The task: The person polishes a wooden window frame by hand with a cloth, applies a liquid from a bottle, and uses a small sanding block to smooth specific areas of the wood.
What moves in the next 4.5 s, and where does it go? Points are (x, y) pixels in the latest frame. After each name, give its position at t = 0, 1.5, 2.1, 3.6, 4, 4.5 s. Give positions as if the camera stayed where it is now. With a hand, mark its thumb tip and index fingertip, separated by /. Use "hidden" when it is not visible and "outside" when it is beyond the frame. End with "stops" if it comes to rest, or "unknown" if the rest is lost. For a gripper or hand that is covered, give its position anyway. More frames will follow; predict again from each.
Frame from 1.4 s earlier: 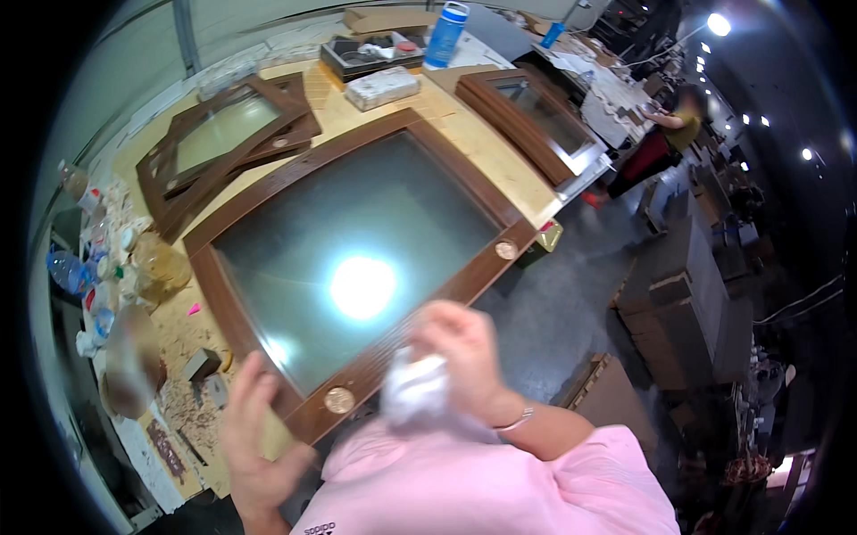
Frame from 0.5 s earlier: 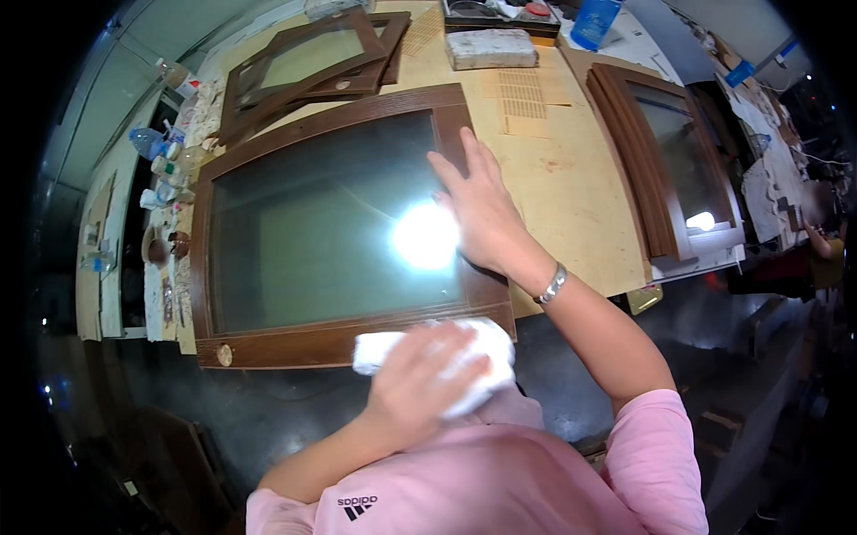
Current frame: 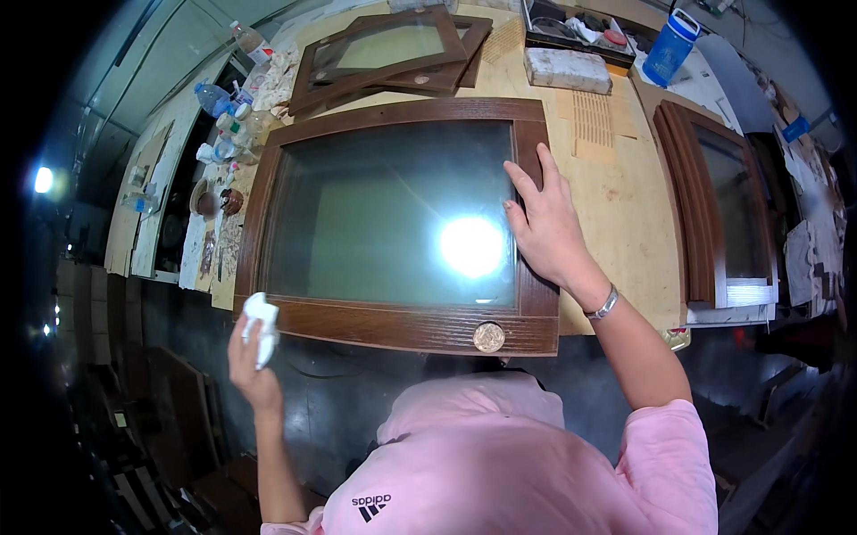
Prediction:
white cloth: (261, 328) (332, 306) (348, 314) (241, 273) (240, 263) (240, 263)
bottle of yellow liquid with white cap: (260, 126) (260, 126) (260, 126) (277, 136) (225, 162) (239, 155)
left hand: (276, 341)/(274, 319) (351, 338)/(350, 292) (324, 323)/(327, 281) (222, 269)/(231, 255) (228, 253)/(231, 234) (225, 252)/(231, 228)
right hand: (514, 207)/(514, 167) (518, 206)/(519, 167) (377, 323)/(364, 289) (268, 130)/(281, 114) (232, 192)/(224, 183) (237, 207)/(239, 200)

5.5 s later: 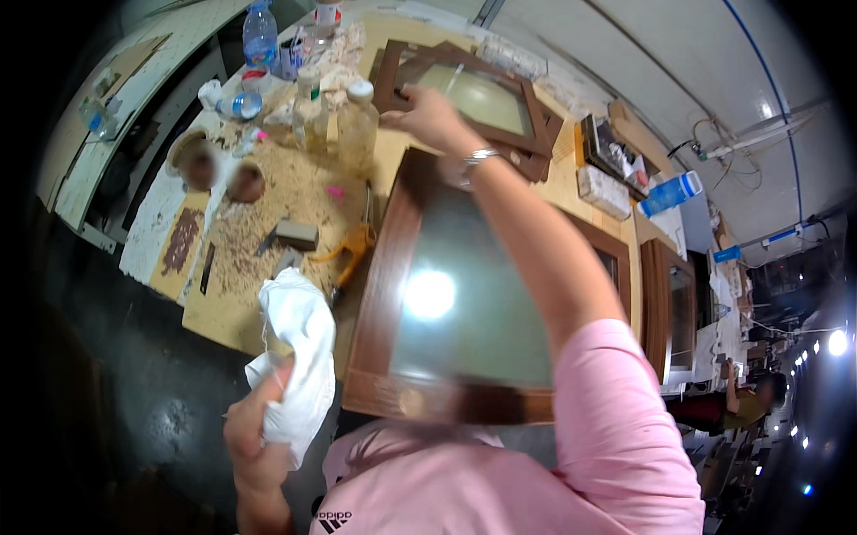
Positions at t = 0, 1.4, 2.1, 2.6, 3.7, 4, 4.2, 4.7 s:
white cloth: (297, 358) (558, 385) (577, 391) (567, 390) (414, 420) (595, 373) (588, 376) (399, 408)
large wooden frame with glass pane: (482, 294) (507, 300) (507, 300) (511, 296) (509, 299) (504, 298) (506, 294) (499, 297)
left hand: (289, 407)/(284, 366) (550, 431)/(578, 408) (577, 431)/(600, 411) (567, 426)/(587, 409) (415, 438)/(425, 410) (595, 418)/(615, 402) (586, 416)/(606, 402) (394, 441)/(409, 416)
right hand: (382, 119)/(403, 95) (571, 247)/(589, 218) stops

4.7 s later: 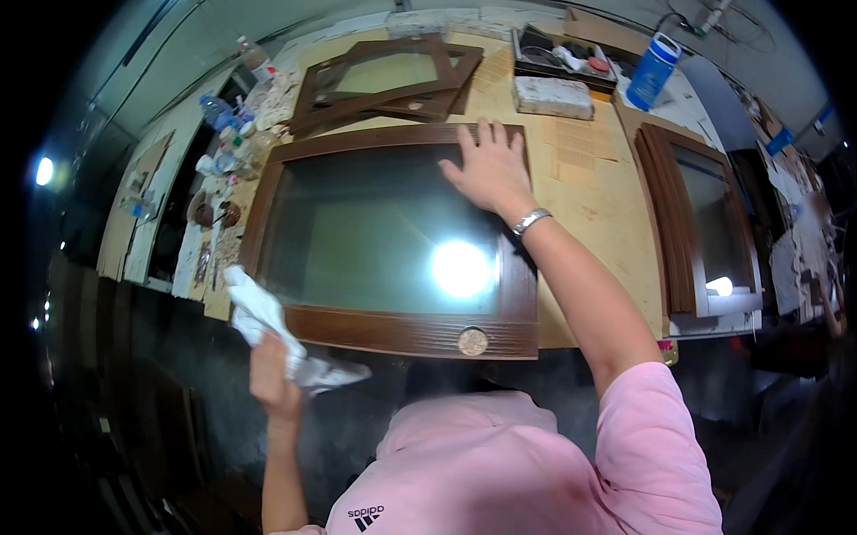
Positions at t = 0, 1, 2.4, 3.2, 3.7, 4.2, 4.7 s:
white cloth: (274, 332) (287, 362) (284, 305) (439, 297) (488, 283) (472, 211) (477, 216)
large wooden frame with glass pane: (388, 234) hidden (406, 231) (395, 228) (376, 230) (373, 226) (386, 232)
left hand: (277, 362)/(281, 339) (243, 316)/(227, 306) (305, 326)/(299, 288) (434, 367)/(477, 334) (514, 296)/(551, 260) (515, 171)/(527, 143) (515, 204)/(548, 176)

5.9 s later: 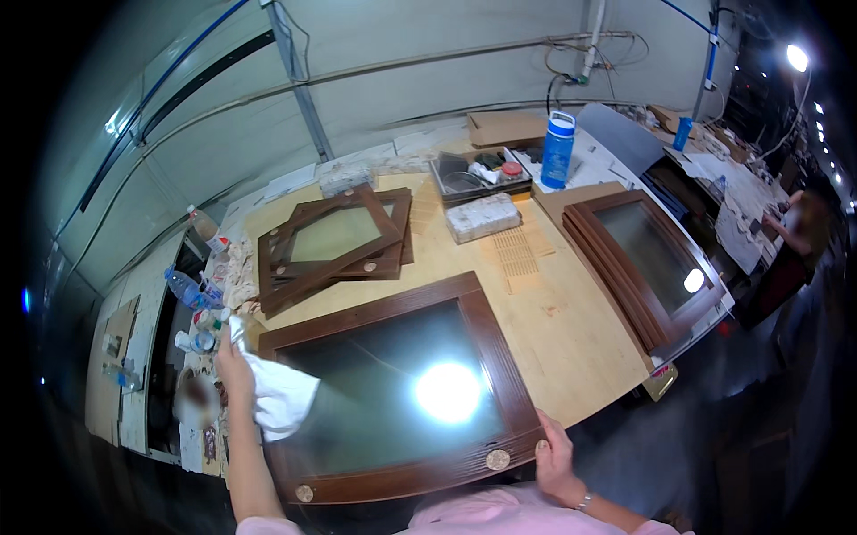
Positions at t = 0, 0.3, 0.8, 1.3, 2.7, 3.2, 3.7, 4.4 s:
white cloth: (274, 388) (368, 378) (356, 381) (348, 390) stops
left hand: (233, 344)/(232, 326) (395, 362)/(384, 323) (359, 362)/(353, 327) unknown
right hand: (541, 439)/(539, 410) (496, 327)/(504, 324) (483, 326)/(497, 325) (484, 365)/(482, 341) (355, 458)/(325, 430) outside unknown

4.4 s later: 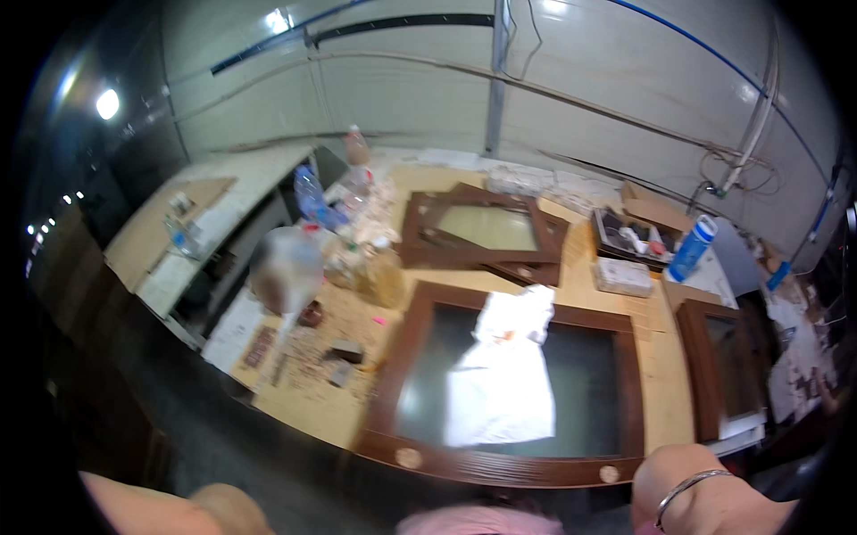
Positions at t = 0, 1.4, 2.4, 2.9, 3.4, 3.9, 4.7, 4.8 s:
white cloth: (503, 372) (503, 372) (503, 372) (503, 372) (492, 361) (454, 328) (499, 363) (499, 362)
left hand: (329, 434)/(296, 344) (309, 489)/(305, 470) (375, 436)/(374, 420) (374, 439)/(370, 423) (454, 436)/(464, 394) (433, 387)/(435, 377) (320, 363)/(318, 348) (330, 361)/(327, 344)

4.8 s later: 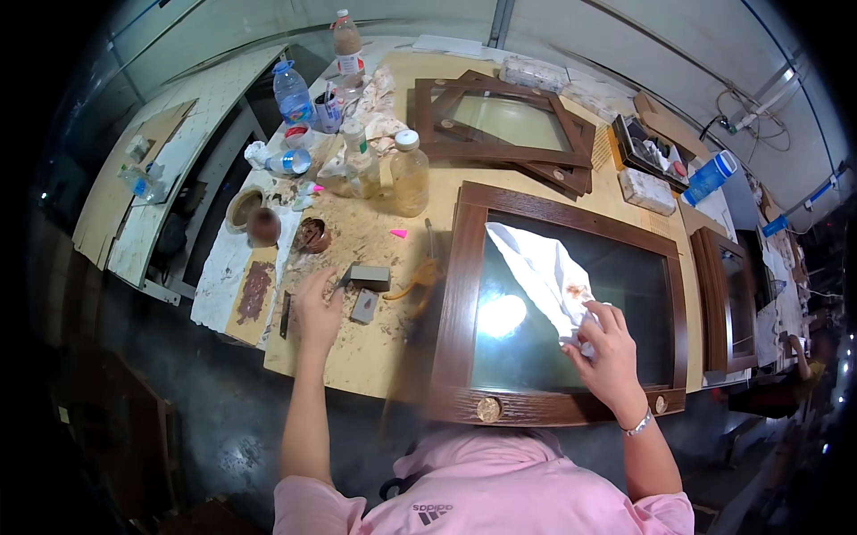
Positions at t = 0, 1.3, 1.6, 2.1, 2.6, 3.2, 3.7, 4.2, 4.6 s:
white cloth: (552, 284) (576, 377) (576, 379) (577, 378) (583, 380) (588, 381) (576, 375) stops
small gray sanding block: (364, 306) (391, 365) (406, 370) (388, 424) (423, 281) (438, 203) (310, 280) (255, 285) (249, 279)
left hand: (337, 293)/(332, 273) (385, 362)/(385, 340) (407, 389)/(401, 359) (394, 425)/(393, 399) (426, 295)/(430, 269) (441, 207)/(443, 188) (310, 288)/(301, 270) (255, 288)/(244, 275) (249, 282)/(239, 271)
right hand: (573, 346)/(580, 324) (515, 396)/(535, 396) (524, 388)/(536, 394) (531, 387)/(541, 392) (529, 392)/(537, 395) (530, 396)/(540, 403) (523, 400)/(534, 402) (548, 404)/(554, 401) (546, 403)/(553, 403)

